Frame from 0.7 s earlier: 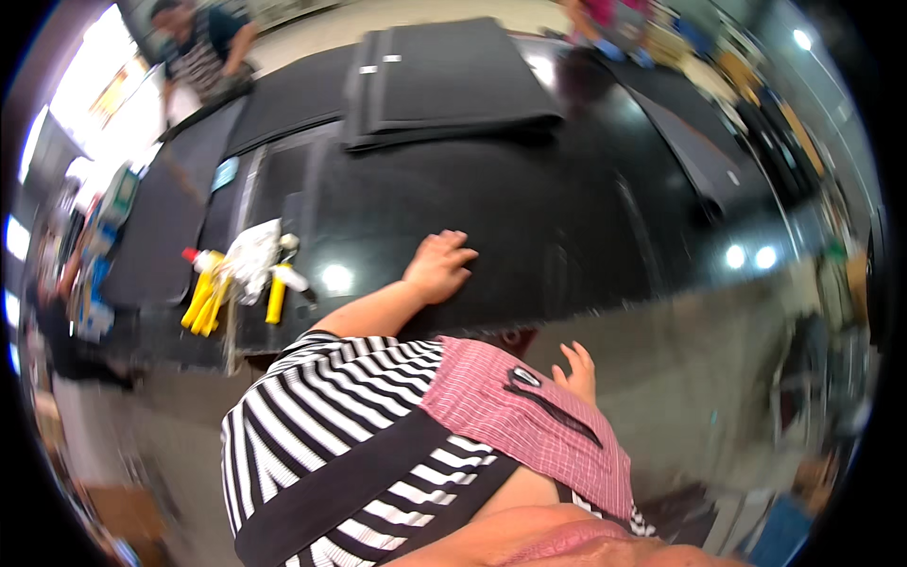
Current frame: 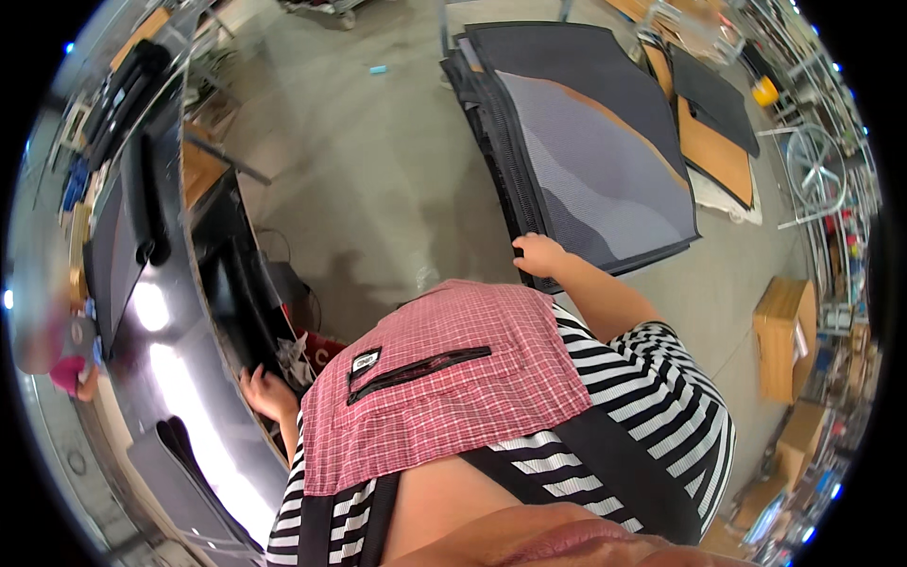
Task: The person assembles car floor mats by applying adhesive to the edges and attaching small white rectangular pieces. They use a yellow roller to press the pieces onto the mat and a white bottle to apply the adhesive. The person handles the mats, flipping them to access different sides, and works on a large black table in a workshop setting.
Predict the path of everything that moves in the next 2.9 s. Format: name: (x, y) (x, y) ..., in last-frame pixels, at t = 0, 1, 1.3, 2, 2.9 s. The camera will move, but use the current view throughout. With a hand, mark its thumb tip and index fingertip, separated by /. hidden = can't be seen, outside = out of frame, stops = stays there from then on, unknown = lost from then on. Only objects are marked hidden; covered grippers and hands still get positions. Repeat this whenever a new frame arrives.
gray and black patterned car floor mat: (588, 142) (588, 142) (561, 144) (645, 74) (602, 53)
left hand: (265, 379)/(259, 371) (468, 118)/(467, 122) (460, 118)/(459, 122) (514, 110)/(512, 123) (574, 37)/(597, 28)
right hand: (513, 263)/(512, 246) (527, 290)/(517, 294) (535, 317)/(515, 323) (625, 160)/(648, 155) (593, 208)/(615, 250)

